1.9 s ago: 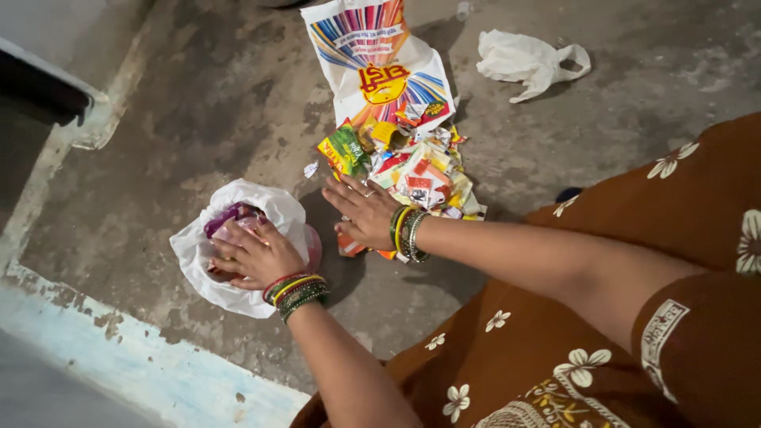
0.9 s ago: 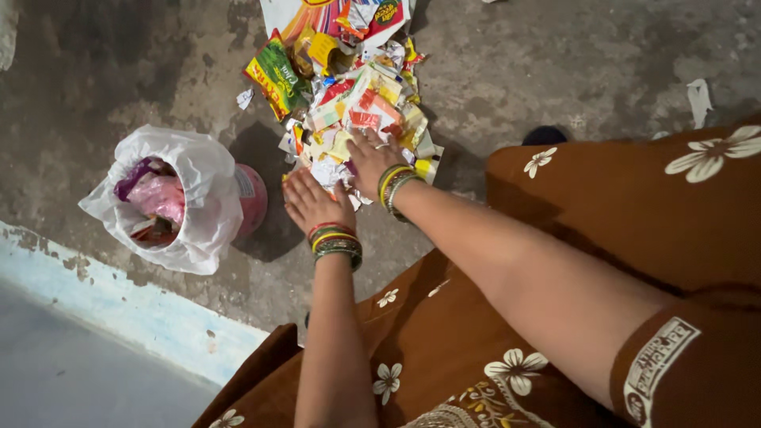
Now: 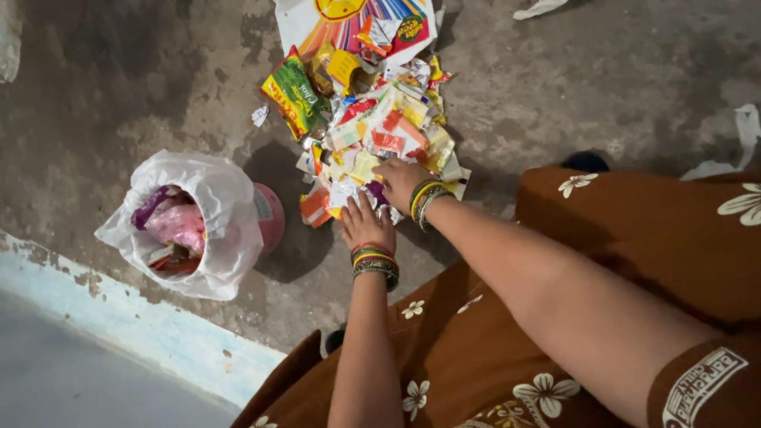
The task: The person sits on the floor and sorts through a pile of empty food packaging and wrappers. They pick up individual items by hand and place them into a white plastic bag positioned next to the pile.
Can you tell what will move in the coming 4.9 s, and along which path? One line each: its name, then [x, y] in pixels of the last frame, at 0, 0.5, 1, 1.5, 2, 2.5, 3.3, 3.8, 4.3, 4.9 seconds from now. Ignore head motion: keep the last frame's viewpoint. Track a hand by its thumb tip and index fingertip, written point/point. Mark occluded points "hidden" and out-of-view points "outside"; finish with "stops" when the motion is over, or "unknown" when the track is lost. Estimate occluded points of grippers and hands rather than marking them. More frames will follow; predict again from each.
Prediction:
pale yellow cream tube: [364, 168] [368, 163] [346, 157] [297, 142] [160, 146] [145, 194] [106, 244] [127, 255] [167, 244] [167, 244]
left hand: [387, 210]/[359, 192] [384, 216]/[357, 197] [363, 201]/[341, 189] [335, 169]/[306, 157] [244, 174]/[178, 166] [206, 200]/[162, 190] [150, 243]/[131, 240] [179, 234]/[160, 230] [213, 185]/[188, 185] [249, 168]/[224, 157]
right hand: [386, 188]/[374, 169] [393, 194]/[388, 190] [372, 170]/[374, 166] [337, 150]/[337, 147] [250, 146]/[233, 140] [225, 193]/[211, 182] [174, 252]/[157, 230] [197, 240]/[186, 225] [230, 215]/[213, 190] [261, 199]/[239, 168]

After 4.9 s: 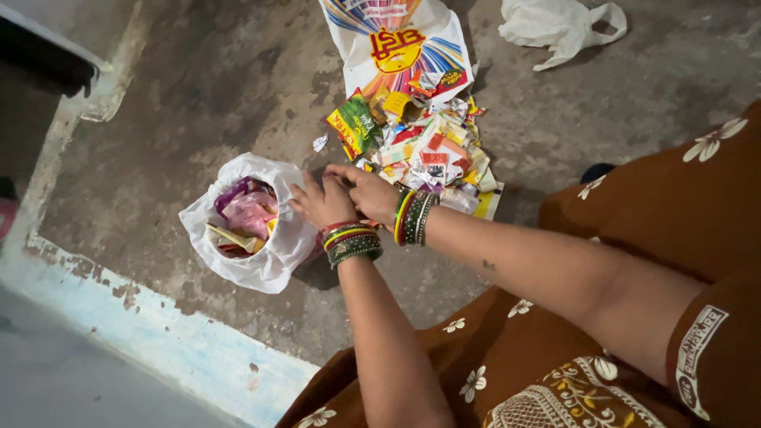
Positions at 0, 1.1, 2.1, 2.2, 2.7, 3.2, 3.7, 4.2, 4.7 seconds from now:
white Dant Kanti toothpaste tube: [401, 151] [401, 151] [415, 177] [416, 178] [416, 169] [396, 155] [374, 133] [361, 132] [305, 144]
left hand: [327, 177]/[305, 169] [389, 179]/[379, 175] [422, 203]/[406, 198] [423, 202]/[406, 196] [421, 199]/[408, 191] [405, 172]/[396, 170] [376, 150]/[384, 146] [345, 144]/[347, 135] [287, 157]/[288, 144]
right hand: [342, 198]/[325, 172] [397, 183]/[391, 161] [428, 190]/[417, 163] [430, 190]/[417, 164] [429, 176]/[423, 165] [406, 153]/[406, 149] [387, 147]/[382, 137] [393, 114]/[390, 116] [354, 148]/[341, 137]

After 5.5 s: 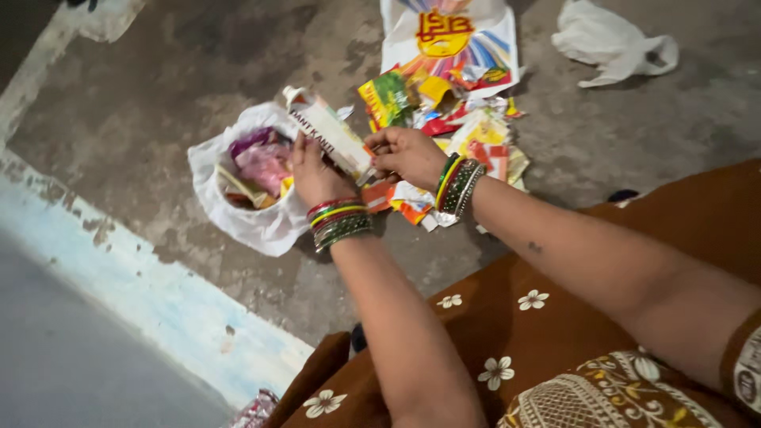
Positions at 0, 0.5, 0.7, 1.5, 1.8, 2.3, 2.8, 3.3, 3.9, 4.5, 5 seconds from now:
white Dant Kanti toothpaste tube: [331, 136] [291, 166] [278, 167] [263, 176] stops
orange carton piece with white flaps: [377, 196] [377, 196] [377, 196] [377, 196] [377, 196] [377, 196] [377, 196] [379, 203] [381, 211] [387, 213] [404, 174]
left hand: [311, 144]/[302, 127] [270, 189]/[257, 180] [248, 209]/[245, 209] [240, 205]/[245, 202] [251, 193]/[252, 187] [282, 158]/[281, 143] [330, 141]/[329, 131] [351, 156]/[353, 155] [352, 220]/[362, 218] [363, 227]/[381, 223] [387, 181]/[391, 184]
right hand: [374, 163]/[363, 149] [331, 185]/[321, 171] [317, 184]/[308, 172] [332, 192]/[322, 172] [355, 172]/[347, 152] [395, 122]/[390, 105] [411, 104]/[406, 97] [431, 110]/[426, 105] [400, 194]/[395, 192] [401, 217]/[397, 214] [400, 180]/[395, 183]

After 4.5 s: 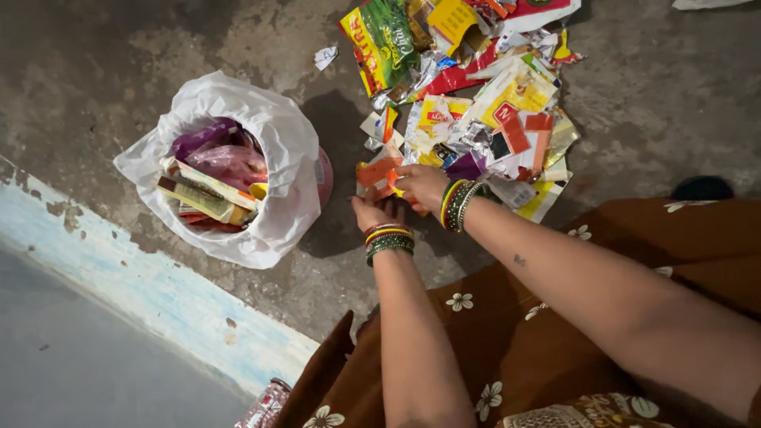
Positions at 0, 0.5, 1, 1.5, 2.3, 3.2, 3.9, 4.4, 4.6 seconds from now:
orange carton piece with white flaps: [378, 177] [392, 142] [389, 100] [350, 111] [267, 178] hidden [200, 224] stops
left hand: [351, 197]/[373, 184] [370, 156]/[376, 152] [398, 150]/[390, 152] [343, 132]/[344, 120] [283, 181]/[286, 172] [168, 295]/[178, 242] [163, 287]/[180, 241] [160, 267]/[168, 213] [177, 238]/[178, 196]
right hand: [395, 183]/[391, 175] [388, 150]/[383, 149] [394, 114]/[381, 105] [358, 134]/[351, 106] [264, 202]/[270, 167] [208, 227]/[206, 223] [237, 236]/[228, 213] [297, 239]/[266, 225] [312, 233]/[292, 216]

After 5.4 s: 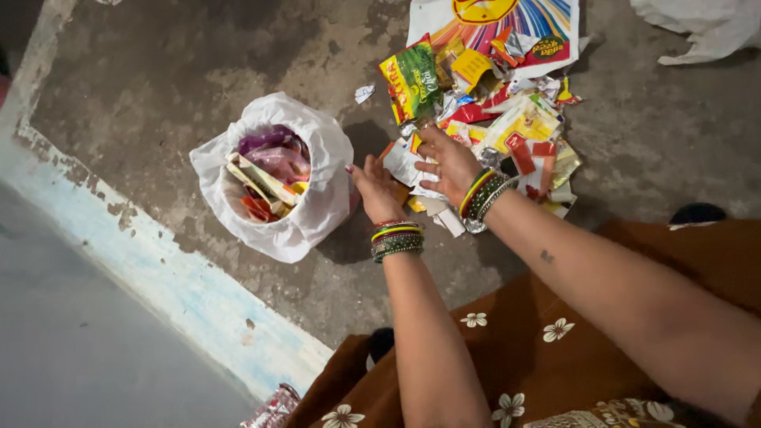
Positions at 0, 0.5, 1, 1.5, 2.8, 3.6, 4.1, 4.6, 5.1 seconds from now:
white wrapper with orange edge: [403, 162] [403, 162] [407, 172] [403, 155] [409, 159] [403, 163] [376, 158] [297, 187] [226, 209]
left hand: [349, 168]/[370, 155] [370, 181]/[393, 177] [374, 190]/[392, 187] [369, 176]/[394, 166] [403, 167]/[388, 157] [370, 165]/[369, 165] [349, 165]/[345, 159] [224, 256]/[235, 221] [284, 210]/[259, 217]
right hand: [430, 130]/[416, 136] [434, 150]/[417, 163] [435, 158]/[422, 172] [437, 148]/[422, 158] [422, 148]/[401, 156] [408, 170]/[401, 140] [387, 157]/[382, 139] [307, 184]/[302, 149] [239, 200]/[224, 183]

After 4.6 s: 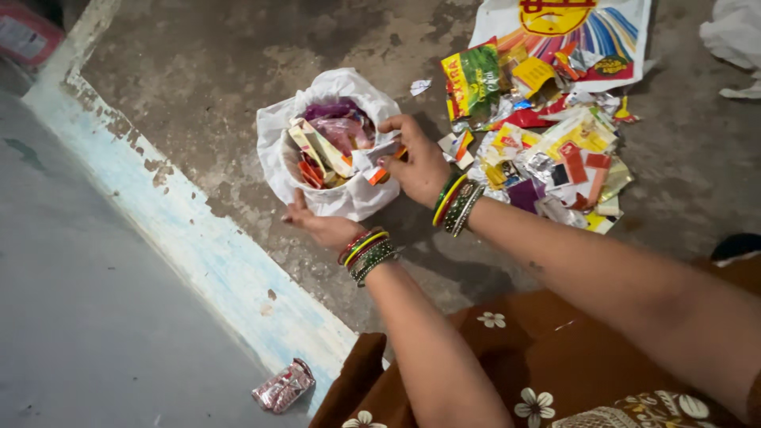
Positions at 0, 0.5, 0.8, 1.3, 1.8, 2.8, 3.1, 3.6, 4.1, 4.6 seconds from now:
white wrapper with orange edge: [377, 160] [308, 170] hidden hidden hidden hidden hidden hidden hidden hidden
left hand: [285, 219]/[296, 188] [337, 189]/[311, 192] [350, 192]/[316, 188] [293, 200]/[299, 182] [281, 200]/[283, 173] [370, 141]/[320, 138] [415, 146]/[370, 131] [477, 160]/[438, 136] [514, 170]/[494, 136] [520, 207]/[502, 186]
right hand: [381, 161]/[384, 126] [313, 165]/[304, 146] [317, 177]/[309, 175] [300, 173]/[295, 170] [327, 188]/[328, 184] [392, 174]/[380, 137] [437, 177]/[431, 138] [487, 186]/[485, 128] [521, 175]/[533, 126] [515, 209]/[521, 173]

